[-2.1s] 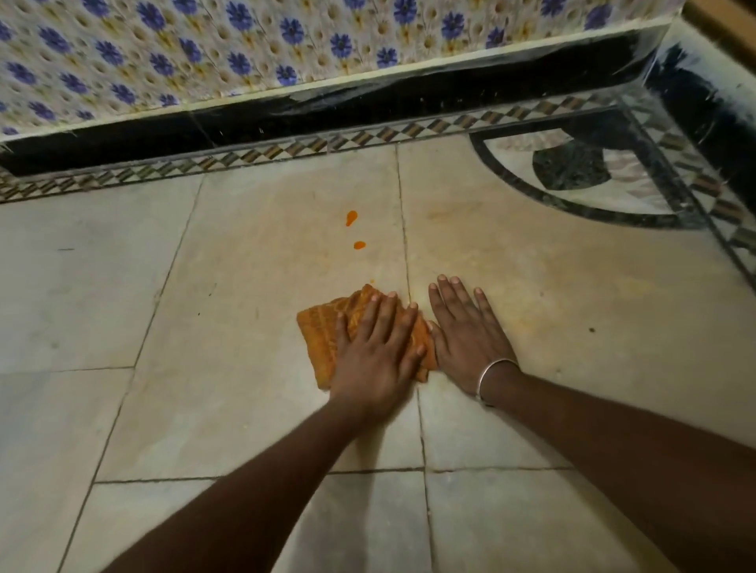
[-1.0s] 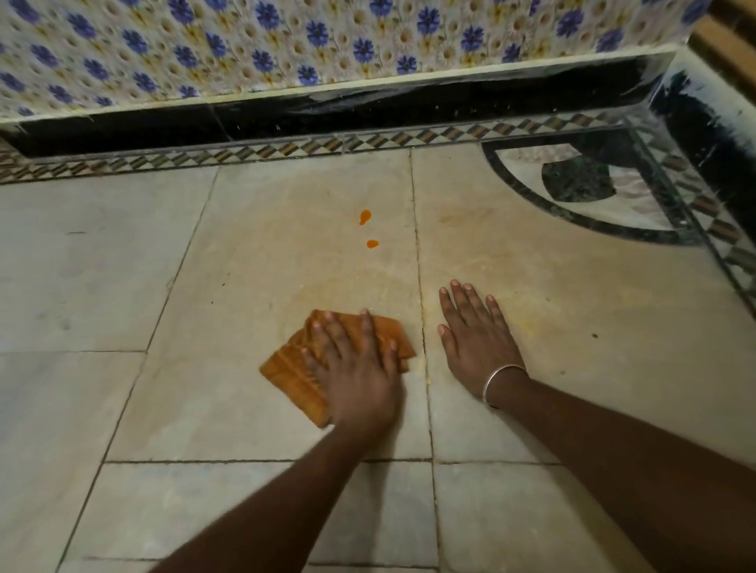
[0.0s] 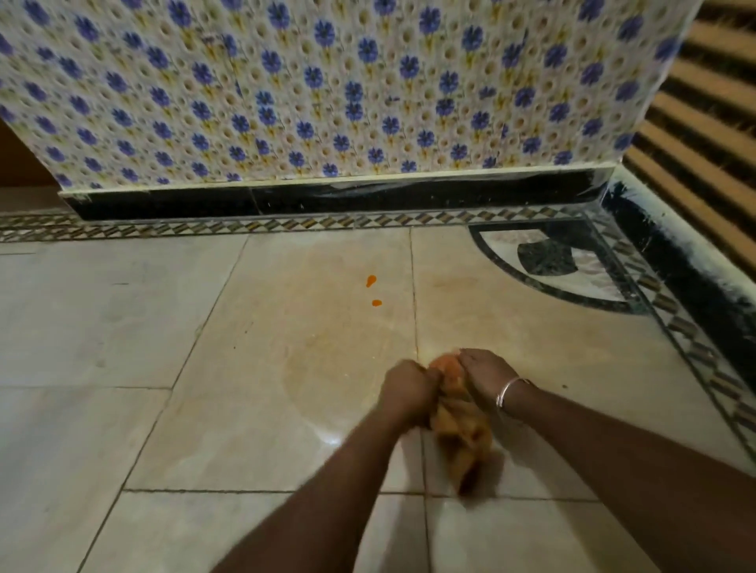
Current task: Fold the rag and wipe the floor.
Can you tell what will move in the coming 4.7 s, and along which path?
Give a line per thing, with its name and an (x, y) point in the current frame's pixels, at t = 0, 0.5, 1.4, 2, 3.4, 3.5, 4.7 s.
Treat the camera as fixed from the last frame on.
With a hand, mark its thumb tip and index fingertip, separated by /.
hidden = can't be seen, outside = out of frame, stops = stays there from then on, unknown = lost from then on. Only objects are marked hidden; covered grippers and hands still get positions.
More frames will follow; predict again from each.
orange rag: (459, 423) (444, 267) (423, 274) (390, 256) (383, 304) (385, 303) (344, 307)
left hand: (438, 365)/(428, 395) (480, 190)/(455, 229) (377, 217)/(389, 253) (376, 238)/(364, 207) (395, 308)/(391, 280) (396, 306)/(392, 280) (355, 314)/(338, 293)
right hand: (452, 350)/(449, 363) (452, 204)/(441, 225) (414, 250)/(423, 250) (396, 229)/(396, 223) (410, 301)/(417, 282) (412, 302)/(419, 283) (412, 311)/(419, 287)

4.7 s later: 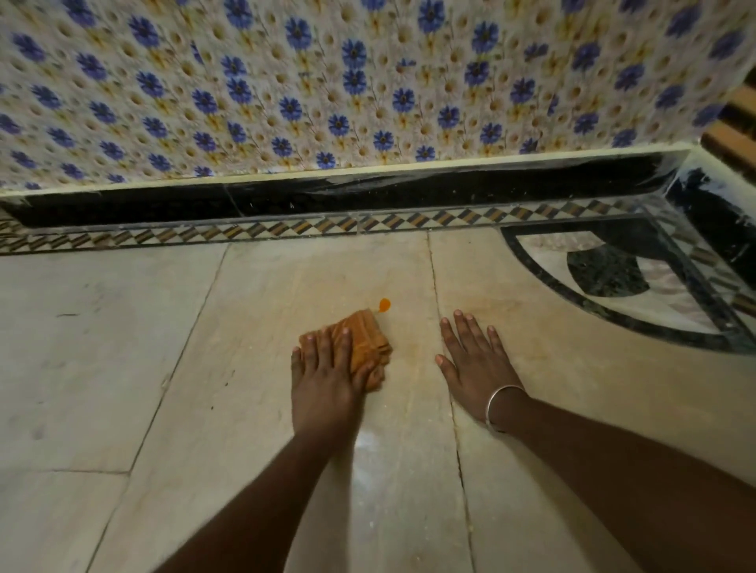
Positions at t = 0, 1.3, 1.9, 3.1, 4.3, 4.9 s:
orange rag: (351, 350) (351, 275) (339, 287) (304, 369) (180, 395) (308, 392)
left hand: (366, 362)/(342, 329) (372, 278)/(361, 254) (364, 290)/(347, 265) (337, 385)/(321, 351) (216, 379)/(185, 359) (341, 399)/(325, 358)
right hand: (442, 356)/(447, 317) (427, 329)/(434, 297) (426, 331)/(434, 298) (389, 379)/(380, 332) (320, 403)/(323, 356) (367, 394)/(373, 361)

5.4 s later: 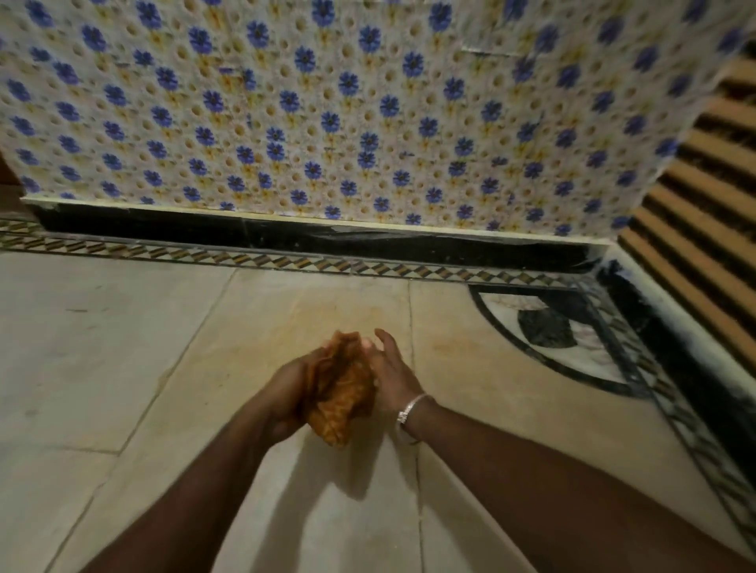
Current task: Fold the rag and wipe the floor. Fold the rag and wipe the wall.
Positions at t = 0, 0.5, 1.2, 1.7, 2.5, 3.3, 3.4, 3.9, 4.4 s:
orange rag: (339, 388) (391, 393) (440, 318) (474, 343) (448, 331) (474, 327) (475, 291) (485, 106) (456, 178)
left hand: (335, 344)/(357, 355) (398, 365)/(397, 354) (440, 296)/(446, 294) (488, 312)/(470, 283) (493, 336)/(486, 312) (474, 288)/(489, 311) (475, 250)/(491, 273) (488, 55)/(511, 85) (468, 122)/(479, 167)
right hand: (359, 339)/(371, 328) (400, 365)/(419, 354) (467, 319)/(477, 293) (520, 352)/(534, 333) (493, 355)/(495, 333) (486, 306)/(476, 310) (486, 274)/(486, 263) (465, 138)/(501, 57) (452, 186)/(453, 179)

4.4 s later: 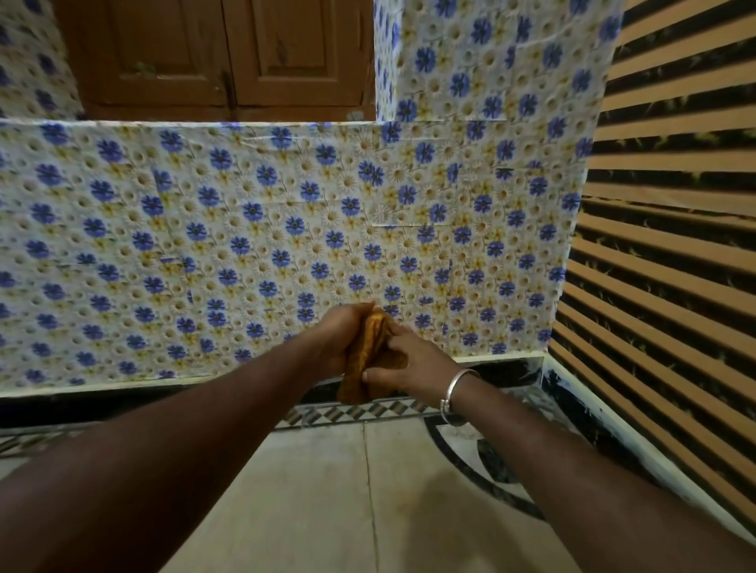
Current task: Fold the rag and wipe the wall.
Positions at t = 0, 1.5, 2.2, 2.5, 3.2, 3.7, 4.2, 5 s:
orange rag: (366, 354) (454, 372) (449, 383) (450, 376) (454, 361) (442, 369) (421, 342) outside
left hand: (370, 302)/(388, 335) (436, 317)/(434, 318) (441, 370)/(437, 340) (444, 352)/(430, 335) (434, 310)/(415, 314) (421, 349)/(425, 341) (396, 322)/(409, 311) outside
right hand: (358, 372)/(362, 358) (478, 326)/(456, 347) (460, 383)/(460, 341) (459, 361)/(468, 355) (478, 320)/(491, 322) (451, 361)/(459, 342) (436, 341)/(436, 319) outside

